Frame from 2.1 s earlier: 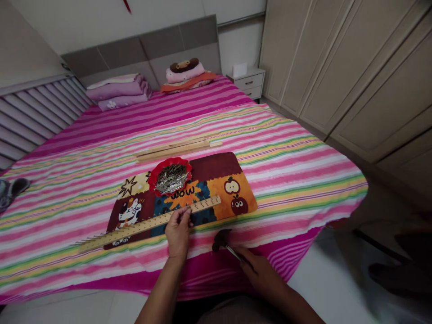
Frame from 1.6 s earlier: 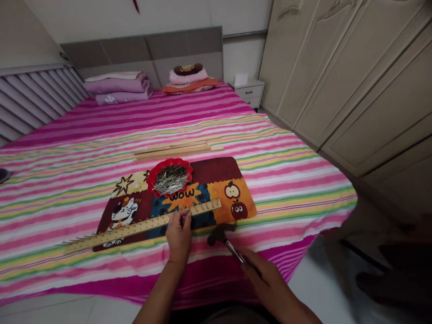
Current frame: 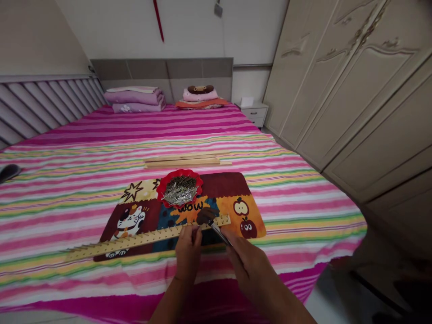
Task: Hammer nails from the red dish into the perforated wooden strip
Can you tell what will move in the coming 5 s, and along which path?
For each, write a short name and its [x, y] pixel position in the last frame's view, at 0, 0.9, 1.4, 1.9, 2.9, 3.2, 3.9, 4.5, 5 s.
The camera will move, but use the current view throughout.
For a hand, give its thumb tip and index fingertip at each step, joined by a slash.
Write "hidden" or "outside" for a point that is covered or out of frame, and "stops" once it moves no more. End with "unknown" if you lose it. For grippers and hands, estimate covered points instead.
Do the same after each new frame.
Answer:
claw hammer: [217, 230] hidden hidden hidden [244, 273] [241, 267] [198, 236] [226, 269] [226, 269]
metal nail: hidden hidden hidden [184, 191] [194, 226] [193, 226] [186, 228] hidden hidden
left hand: [198, 229]/[199, 231] [199, 229]/[198, 226] [188, 189]/[186, 192] [189, 190]/[182, 191] [196, 227]/[192, 228] [194, 229]/[194, 229] [186, 231]/[191, 231] [165, 199]/[166, 198] [171, 189]/[171, 192]

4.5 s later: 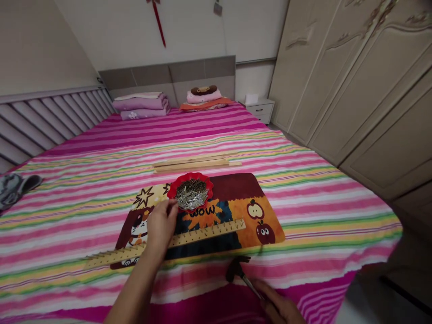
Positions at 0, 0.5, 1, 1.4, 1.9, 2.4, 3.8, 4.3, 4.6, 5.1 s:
claw hammer: [246, 280] [246, 280] [247, 280] [246, 280] [247, 283] [245, 289] [247, 283] [247, 280] [248, 282] [246, 284]
metal nail: hidden hidden [183, 193] [183, 220] [196, 236] [197, 238] hidden hidden hidden hidden
left hand: [177, 206]/[178, 204] [182, 194]/[182, 198] [183, 191]/[182, 195] [184, 220]/[180, 216] [197, 236]/[195, 235] [197, 239]/[198, 239] [173, 207]/[176, 204] [188, 194]/[185, 197] unknown
right hand: [258, 297]/[246, 280] [260, 297]/[245, 279] [260, 298]/[246, 280] [261, 300]/[247, 281] [261, 301]/[247, 281] [259, 307]/[245, 284] [259, 299]/[248, 283] [260, 299]/[247, 282] stops

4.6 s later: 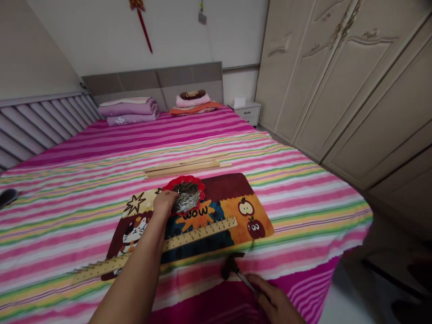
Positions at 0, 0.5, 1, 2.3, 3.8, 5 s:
claw hammer: [241, 275] [239, 278] [239, 278] [240, 278] [211, 265] [239, 276]
metal nail: hidden [167, 203] [167, 228] [182, 241] [181, 240] hidden
right hand: [253, 291]/[240, 276] [252, 293]/[239, 278] [252, 293]/[240, 278] [255, 295]/[240, 278] [224, 282]/[212, 262] [252, 289]/[240, 279]

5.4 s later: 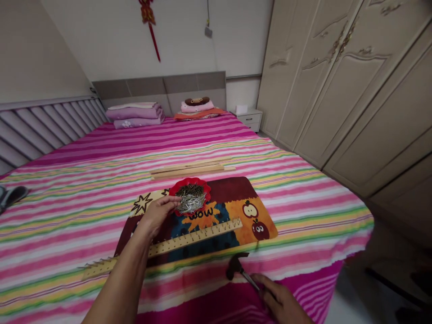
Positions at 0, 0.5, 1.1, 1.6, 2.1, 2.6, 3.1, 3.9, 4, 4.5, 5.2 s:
claw hammer: [246, 275] [246, 277] [246, 276] [217, 260] [194, 248] [238, 278] [242, 276] [242, 278] stops
metal nail: [180, 200] [180, 238] [184, 239] [184, 241] [182, 243] hidden hidden hidden hidden hidden hidden
metal nail: hidden hidden hidden hidden hidden hidden hidden [182, 200] [180, 200] [172, 245] [175, 243]
left hand: [178, 203]/[180, 200] [181, 240]/[178, 236] [184, 241]/[182, 241] [183, 243]/[185, 243] [181, 244]/[184, 244] [175, 234]/[178, 231] [184, 207]/[187, 209] [182, 201]/[182, 204] [180, 202]/[179, 203] [172, 247]/[171, 246] [176, 245]/[176, 245]
right hand: [258, 288]/[246, 280] [259, 289]/[247, 278] [260, 289]/[248, 278] [230, 275]/[217, 257] [207, 261]/[196, 243] [250, 290]/[239, 277] [255, 289]/[242, 278] [252, 288]/[242, 281] [252, 289]/[241, 280] [252, 291]/[242, 279] [249, 292]/[241, 281]

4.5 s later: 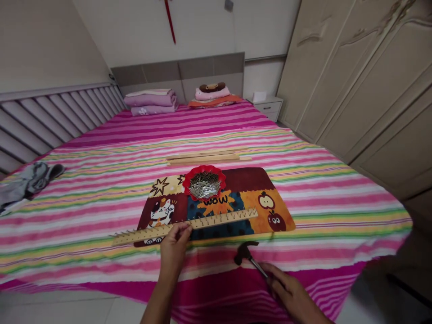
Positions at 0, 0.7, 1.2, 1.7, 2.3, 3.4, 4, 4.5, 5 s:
claw hammer: [254, 263] [253, 264] [214, 234] [212, 234] [257, 261] [258, 264] [258, 264] [251, 267] [199, 231]
metal nail: hidden hidden hidden hidden hidden [181, 212] [187, 224] [189, 225] [186, 229]
left hand: [191, 227]/[188, 226] [194, 226]/[194, 226] [191, 228]/[194, 227] [191, 229]/[194, 228] [193, 197]/[194, 197] [182, 216]/[179, 209] [188, 224]/[184, 224] [190, 227]/[190, 228] [186, 230]/[188, 231]
right hand: [266, 276]/[255, 264] [264, 276]/[255, 265] [228, 250]/[216, 233] [227, 251]/[214, 234] [270, 274]/[259, 263] [269, 276]/[259, 265] [269, 277]/[259, 266] [263, 282]/[252, 266] [212, 244]/[199, 228]

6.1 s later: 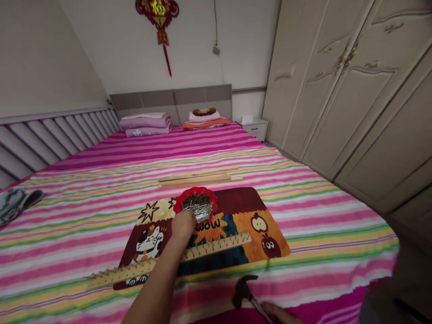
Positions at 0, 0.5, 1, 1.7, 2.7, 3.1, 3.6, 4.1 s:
claw hammer: hidden hidden [254, 306] [254, 306] [188, 271] [176, 272] [236, 307] [255, 302]
metal nail: hidden [189, 208] [159, 243] [168, 261] [170, 264] [167, 266] hidden hidden
left hand: [193, 217]/[194, 220] [188, 210]/[189, 212] [158, 251]/[158, 239] [170, 259]/[168, 262] [169, 266]/[171, 267] [168, 267]/[170, 270] [167, 267]/[168, 263] [197, 217]/[200, 216]

